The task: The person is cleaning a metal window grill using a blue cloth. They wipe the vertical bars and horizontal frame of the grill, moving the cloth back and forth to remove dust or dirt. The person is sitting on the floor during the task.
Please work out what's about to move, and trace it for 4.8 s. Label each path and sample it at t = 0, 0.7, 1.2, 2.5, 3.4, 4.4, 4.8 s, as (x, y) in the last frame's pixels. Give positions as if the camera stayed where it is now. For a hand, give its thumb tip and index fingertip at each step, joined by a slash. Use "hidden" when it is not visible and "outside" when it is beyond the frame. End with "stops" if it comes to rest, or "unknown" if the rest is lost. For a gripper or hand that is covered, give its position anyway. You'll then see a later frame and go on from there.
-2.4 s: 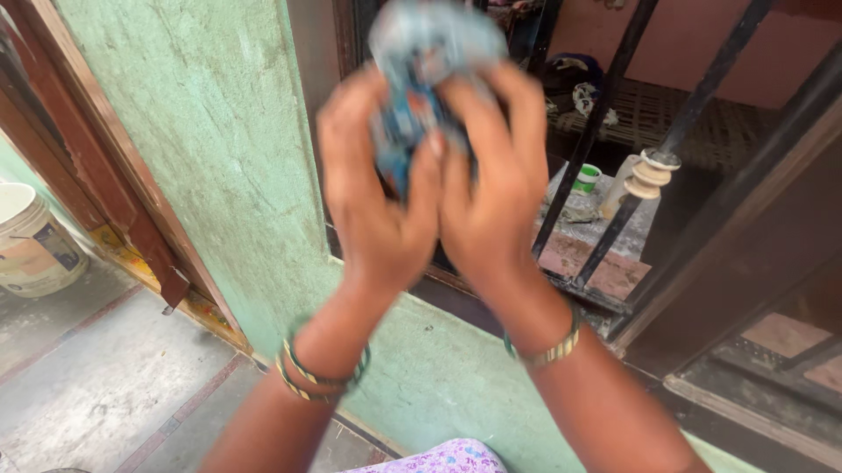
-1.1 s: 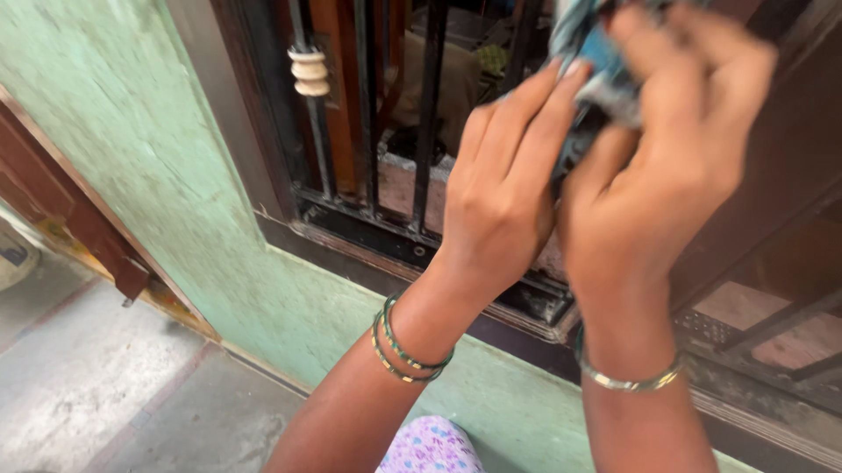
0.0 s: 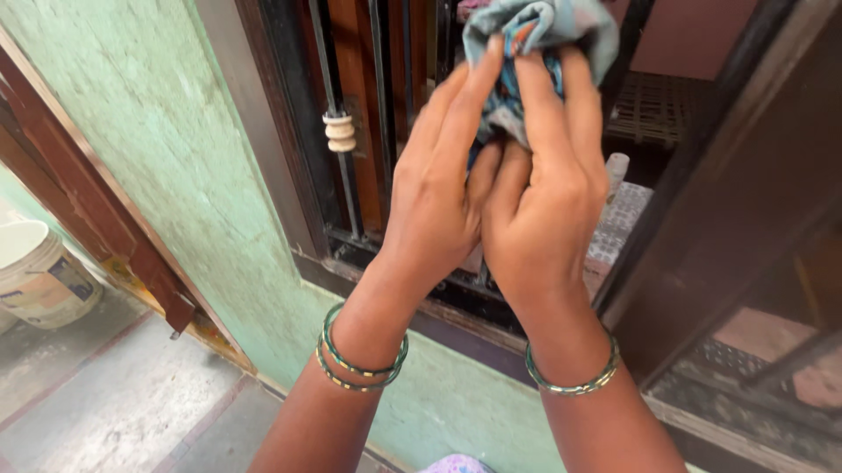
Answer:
blue patterned cloth: (537, 59) (484, 252) (440, 151) (390, 234) (325, 91) (346, 213) (360, 203)
left hand: (492, 145)/(483, 66) (442, 283)/(451, 241) (415, 219)/(412, 174) (378, 280)/(371, 244) (327, 186)/(305, 139) (348, 250)/(330, 211) (328, 234)/(326, 176)
right hand: (531, 141)/(533, 79) (496, 296)/(492, 253) (438, 193)/(433, 153) (395, 278)/(388, 226) (318, 140)/(313, 89) (342, 240)/(339, 202) (388, 237)/(375, 186)

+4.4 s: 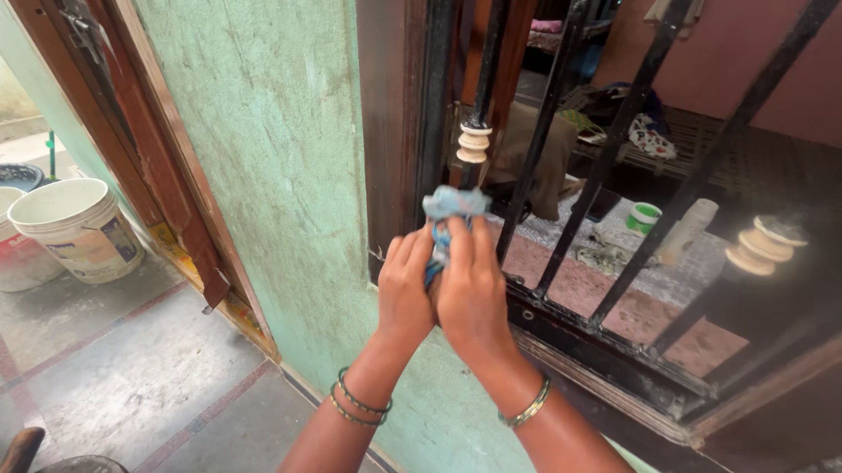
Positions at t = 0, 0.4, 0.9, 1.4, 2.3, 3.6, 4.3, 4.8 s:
blue patterned cloth: (451, 223) (494, 218) (542, 102) (559, 187) (604, 233) (584, 297) (579, 317) (593, 346)
left hand: (441, 261)/(431, 218) (447, 245)/(465, 185) (513, 173)/(513, 111) (503, 231)/(522, 164) (563, 289)/(566, 224) (510, 303)/(498, 244) (529, 293)/(489, 231) (542, 327)/(504, 247)
right hand: (446, 251)/(453, 211) (517, 259)/(517, 203) (539, 181)/(548, 105) (570, 250)/(571, 183) (619, 295)/(615, 227) (593, 356)/(621, 289) (605, 356)/(606, 321) (608, 405)/(622, 358)

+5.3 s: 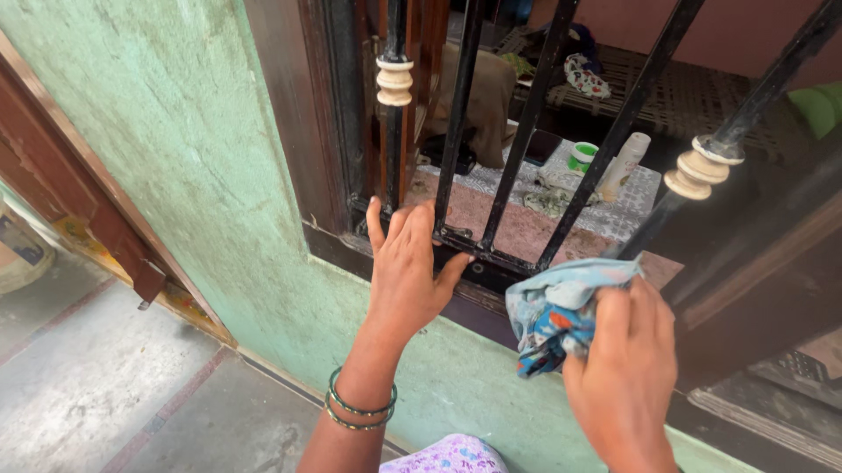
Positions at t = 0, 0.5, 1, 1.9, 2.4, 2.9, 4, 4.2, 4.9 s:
blue patterned cloth: (559, 309) (578, 347) (459, 293) (428, 283) (374, 263) (378, 267) (428, 84) (410, 175) outside
left hand: (465, 257)/(437, 204) (456, 250)/(437, 203) (415, 249)/(429, 202) (404, 254)/(426, 204) (372, 231)/(378, 174) (382, 235)/(378, 210) (375, 242)/(373, 194) (392, 245)/(390, 211) (371, 229)/(374, 193)
right hand: (581, 339)/(599, 292) (620, 393)/(611, 335) (484, 296)/(481, 263) (440, 289)/(436, 256) (388, 245)/(388, 230) (393, 264)/(390, 242) (408, 83)/(449, 61) (398, 170)/(427, 153) outside

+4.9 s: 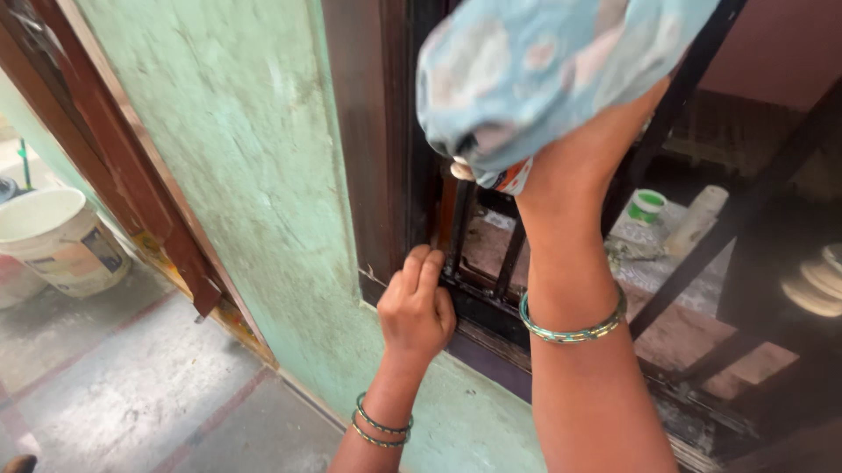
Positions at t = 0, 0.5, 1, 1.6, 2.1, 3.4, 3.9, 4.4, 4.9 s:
blue patterned cloth: (546, 72) (477, 261) (594, 117) (544, 255) (685, 151) (597, 154) (555, 240) (560, 300) (515, 147)
left hand: (431, 285)/(437, 250) (458, 301)/(447, 264) (437, 303)/(440, 254) (439, 303)/(441, 256) (439, 305)/(439, 256) (452, 297)/(442, 253) (451, 297)/(442, 256) (451, 305)/(442, 256) (452, 290)/(440, 255)
right hand: (498, 76)/(550, 41) (457, 254)/(491, 224) (631, 105)/(764, 9) (508, 246)/(595, 211) (825, 166)/(838, 101) (602, 153)/(706, 82) (518, 231)/(621, 187) (489, 308)/(660, 295) (490, 130)/(584, 77)

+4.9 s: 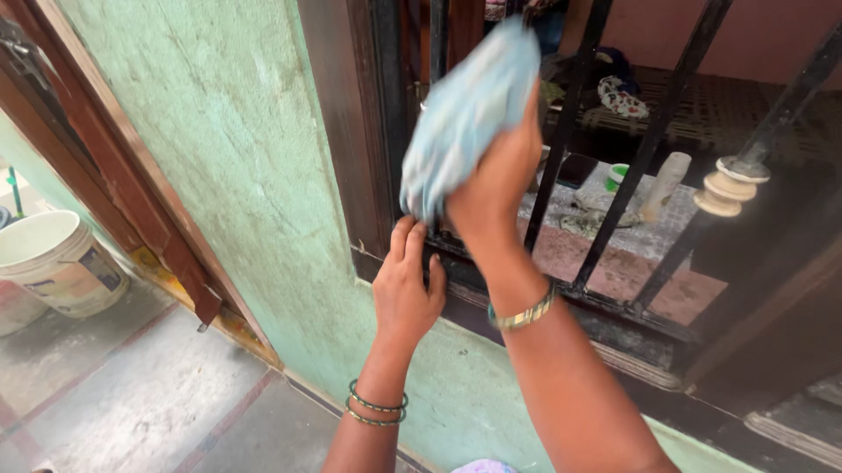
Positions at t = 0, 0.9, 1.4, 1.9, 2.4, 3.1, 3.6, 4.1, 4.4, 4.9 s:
blue patterned cloth: (470, 116) (381, 53) (406, 97) (402, 182) (410, 214) (460, 75) (459, 239) (498, 41) (525, 127) (584, 248)
left hand: (434, 258)/(421, 227) (434, 260)/(425, 228) (436, 259)/(423, 230) (433, 270)/(415, 237) (448, 272)/(425, 235) (430, 256)/(422, 223) (446, 273)/(430, 233) (445, 155)/(447, 174) (444, 175)/(463, 179) (446, 172)/(447, 190)
right hand: (447, 102)/(520, 51) (417, 38)/outside (406, 102)/(448, 45) (401, 173)/(419, 158) (402, 218)/(438, 179) (487, 39)/(543, 3) (464, 246)/(486, 193) outside (521, 102)/(579, 57) (563, 266)/(649, 205)

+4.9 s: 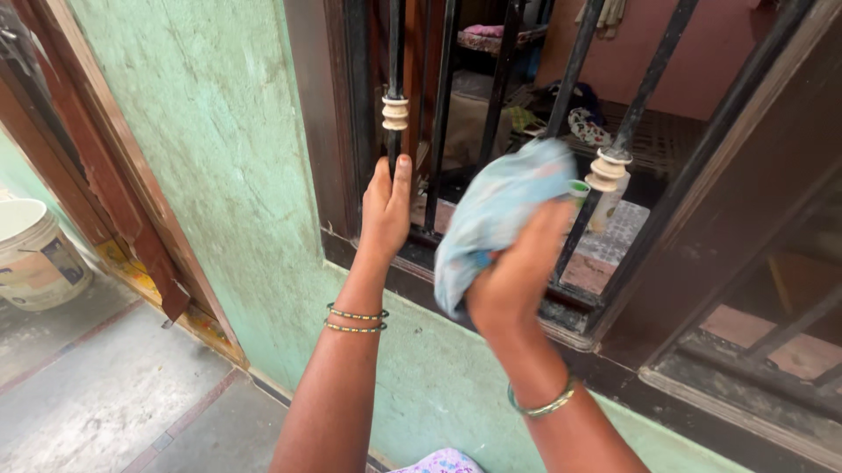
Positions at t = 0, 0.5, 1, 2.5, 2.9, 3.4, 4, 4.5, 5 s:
blue patterned cloth: (500, 213) (526, 101) (520, 241) (569, 344) (458, 340) (397, 303) (467, 323) (385, 275) (466, 321)
left hand: (403, 157)/(405, 175) (407, 160)/(405, 173) (413, 159)/(406, 166) (423, 176)/(408, 182) (423, 176)/(406, 182) (419, 179)/(404, 183) (425, 181)/(409, 184) (417, 183)/(403, 179) (418, 187)/(407, 180)
right hand: (487, 230)/(545, 177) (515, 101)/(602, 64) (507, 247)/(543, 220) (562, 352)/(582, 337) (472, 345)/(473, 328) (385, 265)/(390, 266) (500, 311)/(508, 288) (389, 265)/(393, 264) (501, 311)/(508, 284)

